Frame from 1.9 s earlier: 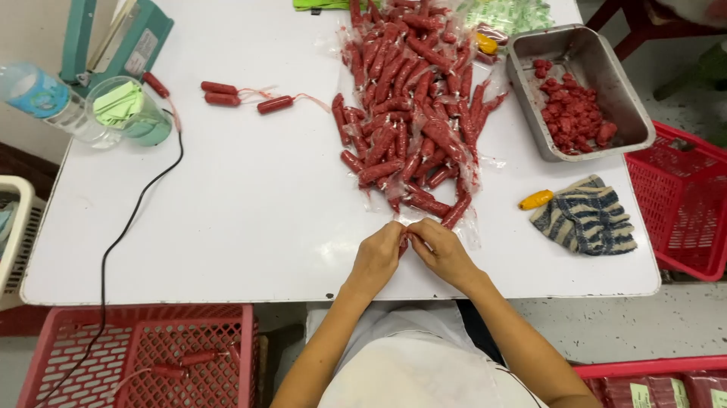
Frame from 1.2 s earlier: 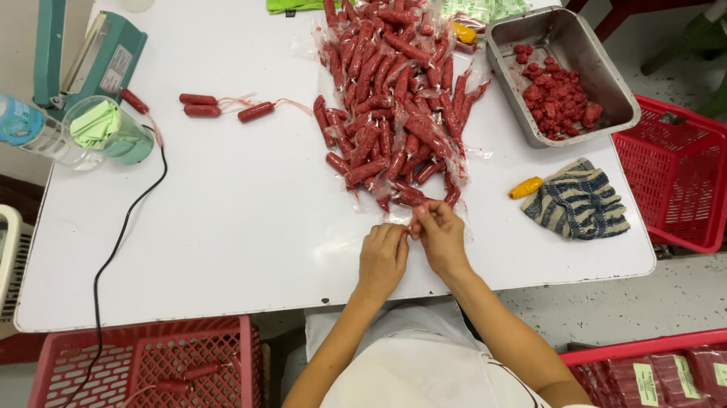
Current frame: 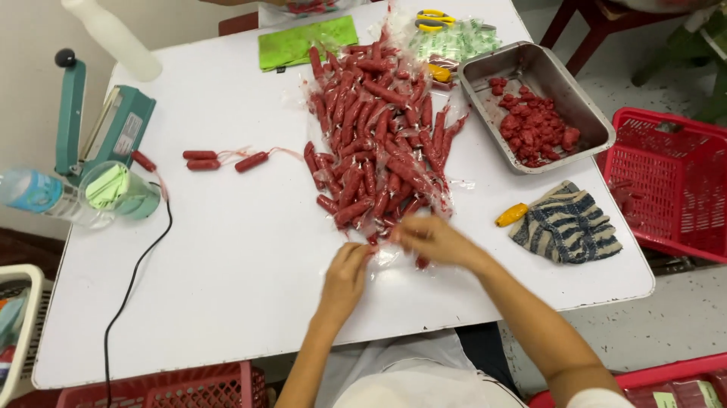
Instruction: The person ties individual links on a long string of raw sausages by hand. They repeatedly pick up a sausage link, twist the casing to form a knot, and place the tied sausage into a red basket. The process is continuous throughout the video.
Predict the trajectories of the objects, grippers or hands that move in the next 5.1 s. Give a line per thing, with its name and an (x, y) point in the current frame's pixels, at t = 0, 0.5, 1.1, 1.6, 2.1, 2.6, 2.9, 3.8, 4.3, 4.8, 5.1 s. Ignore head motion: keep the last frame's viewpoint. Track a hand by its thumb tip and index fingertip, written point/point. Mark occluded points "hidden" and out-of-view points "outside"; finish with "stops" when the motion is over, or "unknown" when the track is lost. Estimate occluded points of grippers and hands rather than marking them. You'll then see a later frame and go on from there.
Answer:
red sausage in clear casing: (440, 128) (441, 132) (462, 184) (462, 218) (471, 209) (438, 223) (433, 234) (403, 284) (379, 295) (382, 284) (401, 276)
left hand: (361, 259)/(367, 251) (208, 363)/(197, 355) (477, 190)/(475, 191) (470, 194)/(478, 201) (487, 178)/(478, 189) (448, 197)/(454, 207) (444, 233)/(441, 227) (407, 268)/(405, 259) (378, 277)/(377, 277) (386, 274)/(387, 280) (405, 266)/(409, 271)
right hand: (404, 236)/(396, 231) (447, 115)/(440, 113) (483, 169)/(486, 169) (483, 205)/(466, 182) (486, 181)/(497, 180) (544, 147)/(530, 130) (466, 222)/(445, 198) (420, 262)/(410, 267) (392, 274)/(381, 258) (396, 272)/(388, 268) (414, 265)/(410, 260)

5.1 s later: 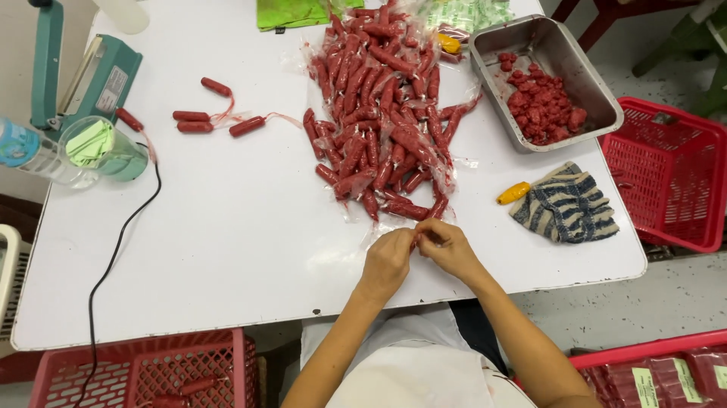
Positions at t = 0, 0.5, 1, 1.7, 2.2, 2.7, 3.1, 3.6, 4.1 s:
red sausage in clear casing: (409, 244) (418, 231) (400, 239) (393, 261) (245, 317) outside stops
red sausage in clear casing: (438, 209) (438, 209) (438, 209) (438, 209) (438, 209) (407, 220) (425, 253) (352, 220) (407, 254)
left hand: (410, 235)/(414, 241) (425, 229)/(426, 227) (413, 238)/(411, 238) (419, 258)/(423, 258) (261, 318)/(269, 310) (381, 238)/(378, 210) (442, 214)/(447, 232) (370, 222)/(370, 217) (389, 262)/(387, 254)
right hand: (417, 237)/(413, 232) (436, 213)/(431, 216) (419, 218)/(413, 217) (435, 268)/(428, 275) (440, 229)/(450, 216) (425, 192)/(419, 185) (457, 177)/(458, 187) (381, 213)/(369, 205) (402, 259)/(397, 257)

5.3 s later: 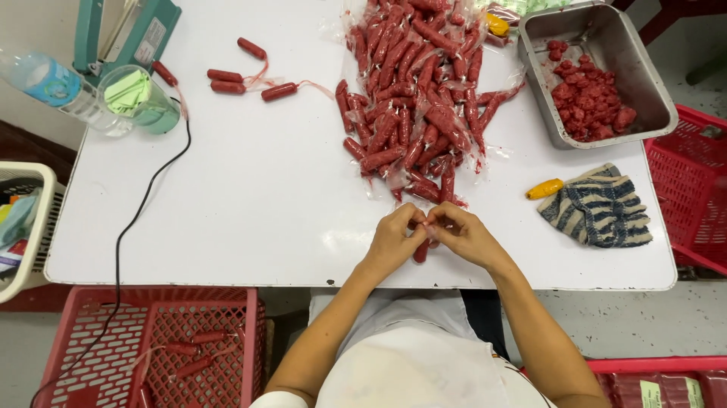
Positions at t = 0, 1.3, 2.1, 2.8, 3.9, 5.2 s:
red sausage in clear casing: (423, 246) (436, 227) (223, 395) stops
red sausage in clear casing: hidden (441, 162) (421, 170) (402, 228) (524, 169) (416, 241)
left hand: (422, 226)/(421, 223) (442, 225)/(443, 224) (405, 213)/(394, 174) (415, 205)/(429, 199) (552, 130)/(542, 143) (423, 225)/(421, 220)
right hand: (430, 230)/(425, 220) (463, 199)/(461, 201) (451, 179)/(441, 172) (449, 183)/(418, 161) (589, 103)/(593, 105) (433, 224)/(428, 231)

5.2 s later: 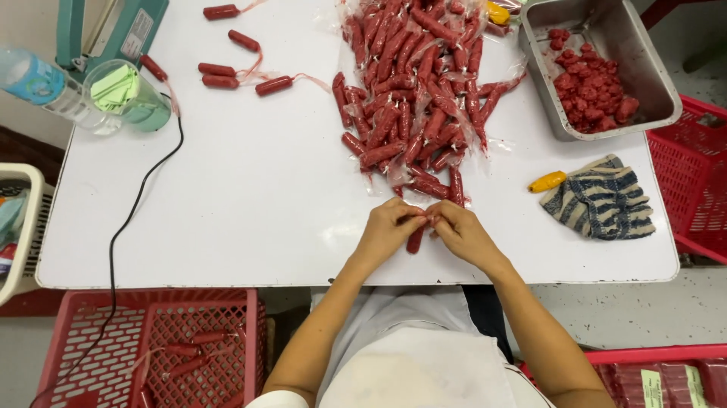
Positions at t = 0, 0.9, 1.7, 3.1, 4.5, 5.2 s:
red sausage in clear casing: (417, 236) (397, 229) (412, 236) hidden hidden hidden
red sausage in clear casing: hidden hidden hidden (404, 187) (453, 224) (396, 198)
left hand: (424, 220)/(422, 214) (396, 221)/(398, 225) (420, 234)/(421, 232) (421, 181)/(423, 156) (474, 193)/(463, 207) (401, 208)/(403, 207)
right hand: (435, 219)/(429, 226) (407, 222)/(400, 218) (455, 181)/(452, 185) (429, 165)/(406, 149) (511, 164)/(521, 169) (433, 210)/(417, 198)

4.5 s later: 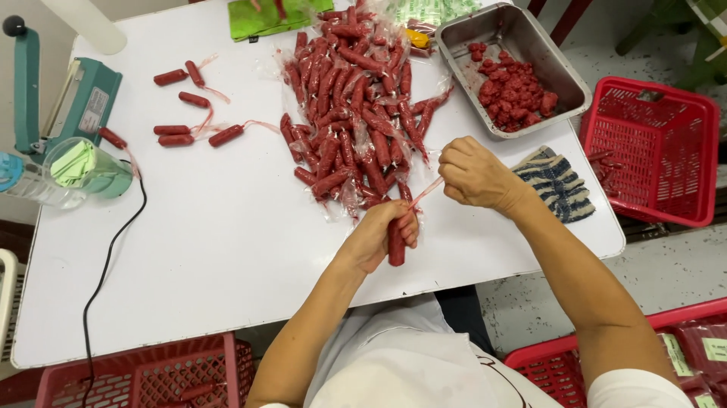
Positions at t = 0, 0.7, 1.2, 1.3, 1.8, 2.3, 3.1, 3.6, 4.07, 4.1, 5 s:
red sausage in clear casing: (396, 240) (347, 225) (352, 247) (361, 255) (361, 261) (372, 245) (376, 241) (191, 385) hidden hidden hidden
red sausage in clear casing: (425, 120) (425, 120) (425, 120) (425, 120) (425, 120) (425, 120) (425, 120) (425, 120) (420, 134) (419, 141) (343, 260)
left hand: (409, 209)/(401, 223) (355, 233)/(358, 231) (360, 251)/(356, 248) (366, 253)/(363, 247) (355, 252)/(354, 254) (369, 239)/(370, 246) (382, 239)/(384, 239) (223, 352)/(205, 372) (373, 195)/(378, 170) (386, 178)/(388, 152) (347, 263)/(349, 255)
right hand: (438, 176)/(449, 179) (380, 230)/(363, 221) (367, 255)/(373, 258) (368, 254)/(373, 257) (366, 250)/(356, 238) (381, 238)/(371, 234) (400, 204)/(395, 207) (442, 106)/(433, 90) (441, 119)/(429, 116) (444, 122)/(429, 117) (355, 235)/(356, 236)

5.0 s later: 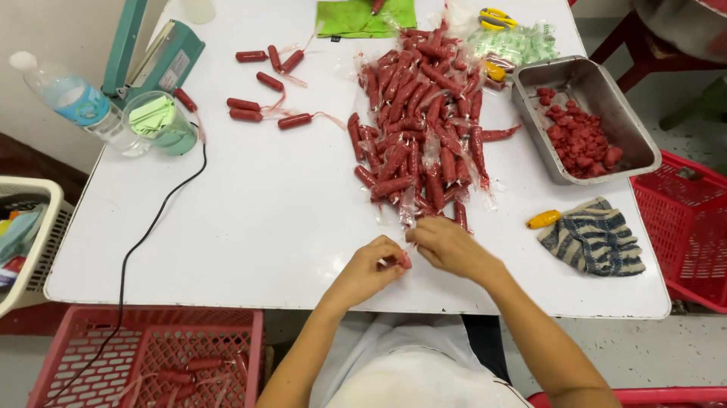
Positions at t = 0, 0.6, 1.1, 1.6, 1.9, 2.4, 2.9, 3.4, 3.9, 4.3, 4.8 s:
red sausage in clear casing: (395, 261) (424, 261) (408, 272) (428, 254) (434, 257) (410, 257) (373, 267) hidden hidden hidden hidden
red sausage in clear casing: hidden hidden hidden hidden hidden hidden hidden (413, 212) (460, 288) (402, 265) (412, 248)
left hand: (402, 264)/(405, 256) (431, 250)/(429, 245) (409, 249)/(407, 254) (423, 242)/(422, 251) (432, 244)/(432, 250) (425, 254)/(417, 253) (387, 257)/(389, 255) (387, 239)/(381, 209) (461, 250)/(464, 271) (407, 270)/(408, 268) (414, 251)/(412, 243)
right hand: (413, 239)/(413, 239) (446, 246)/(434, 250) (421, 249)/(412, 240) (434, 246)/(426, 239) (436, 243)/(431, 239) (426, 238)/(423, 242) (417, 220)/(416, 225) (414, 221)/(415, 219) (477, 207)/(476, 223) (429, 234)/(435, 244) (434, 244)/(433, 250)

